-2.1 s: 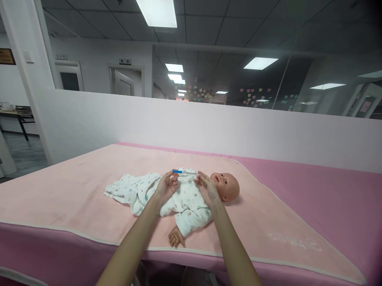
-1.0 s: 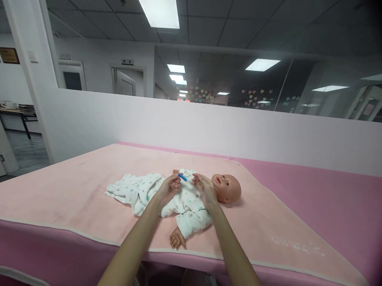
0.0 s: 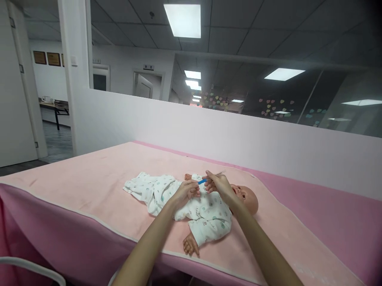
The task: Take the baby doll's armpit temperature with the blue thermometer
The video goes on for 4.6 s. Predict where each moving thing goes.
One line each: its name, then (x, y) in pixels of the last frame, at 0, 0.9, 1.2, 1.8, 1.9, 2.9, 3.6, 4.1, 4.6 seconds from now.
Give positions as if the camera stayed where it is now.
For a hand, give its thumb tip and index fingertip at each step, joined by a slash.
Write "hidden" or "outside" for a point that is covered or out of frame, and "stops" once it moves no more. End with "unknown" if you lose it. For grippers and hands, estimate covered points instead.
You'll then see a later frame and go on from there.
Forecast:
blue-tipped glass thermometer: (209, 179) (230, 173) (285, 195) (251, 245) (251, 244) (250, 239) stops
left hand: (199, 184)/(199, 184) (192, 179)/(193, 179) (193, 180)/(195, 179) (222, 198)/(223, 198) (220, 199)/(222, 198) (215, 196)/(219, 196) (210, 195)/(213, 194) (206, 194)/(208, 194) (205, 194)/(207, 193)
right hand: (209, 169)/(206, 174) (216, 163)/(216, 162) (275, 182)/(251, 185) (250, 234)/(239, 221) (243, 223)/(234, 210) (222, 201)/(215, 194) (223, 198)/(216, 191) stops

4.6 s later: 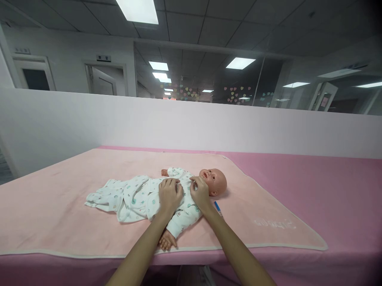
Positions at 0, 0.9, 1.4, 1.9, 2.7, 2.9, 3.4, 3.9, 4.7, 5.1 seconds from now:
blue-tipped glass thermometer: (220, 213) (220, 213) (220, 213) (220, 213) (220, 213) (220, 213) (220, 213) (220, 213) (221, 214) (211, 186)
white patterned baby onesie: (154, 199) (152, 198) (152, 198) (152, 200) (151, 199) (151, 199) (151, 199) (152, 196) (152, 196) (145, 194)
left hand: (179, 185)/(181, 184) (180, 186)/(181, 185) (176, 185)/(173, 185) (164, 189)/(165, 191) (164, 190)/(167, 187) (166, 190)/(167, 188) (164, 189)/(166, 188) (163, 191)/(165, 190) (191, 179)/(190, 183) (182, 167)/(183, 170)
right hand: (194, 183)/(189, 180) (195, 185)/(189, 183) (196, 184)/(190, 183) (196, 184)/(190, 183) (196, 184)/(190, 185) (195, 184)/(190, 186) (195, 185)/(190, 186) (196, 185)/(190, 184) (228, 226)/(228, 228) (220, 200)/(219, 194)

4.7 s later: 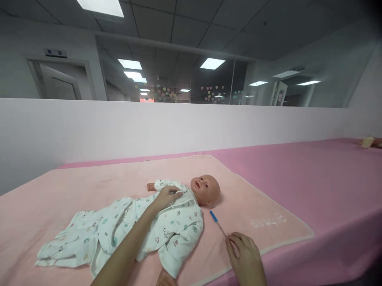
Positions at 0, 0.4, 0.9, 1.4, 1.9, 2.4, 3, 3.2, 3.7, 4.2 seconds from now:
blue-tipped glass thermometer: (220, 226) (208, 203) hidden hidden hidden hidden hidden hidden hidden hidden
white patterned baby onesie: (137, 228) (125, 230) (128, 228) (137, 229) stops
left hand: (182, 193)/(182, 196) (170, 180)/(173, 183) (172, 180)/(175, 184) (165, 185)/(165, 182) (167, 191)/(165, 187) (176, 192)/(169, 184) (171, 189)/(167, 184) stops
right hand: (229, 239)/(228, 239) (220, 217)/(216, 210) (180, 189)/(178, 193) (179, 194)/(172, 196) (182, 191)/(176, 193) (204, 171)/(202, 176) (210, 179)/(205, 179) (213, 181)/(207, 181) stops

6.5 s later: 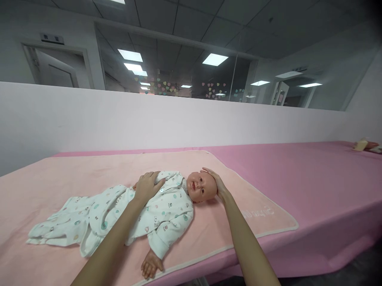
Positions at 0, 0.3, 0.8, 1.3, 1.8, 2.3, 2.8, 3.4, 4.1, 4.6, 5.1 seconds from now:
blue-tipped glass thermometer: hidden hidden hidden hidden hidden hidden (185, 170) (168, 172) (163, 172) stops
left hand: (164, 179)/(161, 173) (157, 172)/(159, 170) (175, 188)/(175, 186) (175, 188)/(176, 188) (166, 175)/(170, 174) (167, 175)/(170, 175) (173, 185)/(176, 186) (154, 171)/(155, 168) (149, 169)/(151, 168) (150, 173)/(152, 173) (149, 173)/(151, 172)
right hand: (207, 171)/(204, 169) (212, 167)/(209, 172) (178, 192)/(179, 198) (178, 187)/(177, 193) (175, 184)/(169, 182) (174, 176)/(172, 177) (199, 164)/(196, 159) (184, 172)/(185, 168) (180, 172)/(183, 170) (179, 172)/(181, 171) (178, 172)/(180, 171)

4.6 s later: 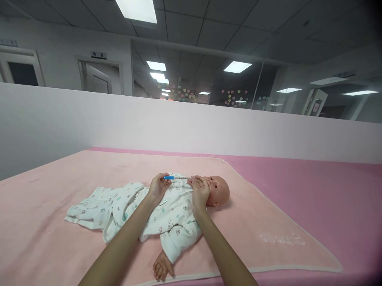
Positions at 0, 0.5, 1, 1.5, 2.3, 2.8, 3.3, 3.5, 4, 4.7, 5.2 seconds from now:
blue-tipped glass thermometer: (177, 178) (177, 178) (180, 176) (245, 237) (227, 227) stops
left hand: (166, 174)/(168, 175) (166, 175)/(167, 174) (166, 173)/(169, 175) (185, 180)/(186, 183) (192, 192)/(196, 192) (188, 193)/(190, 196) stops
right hand: (194, 177)/(196, 177) (193, 178)/(195, 177) (197, 175)/(197, 173) (260, 257)/(263, 253) (236, 240)/(232, 237) (193, 186)/(186, 183) (196, 198)/(187, 188) stops

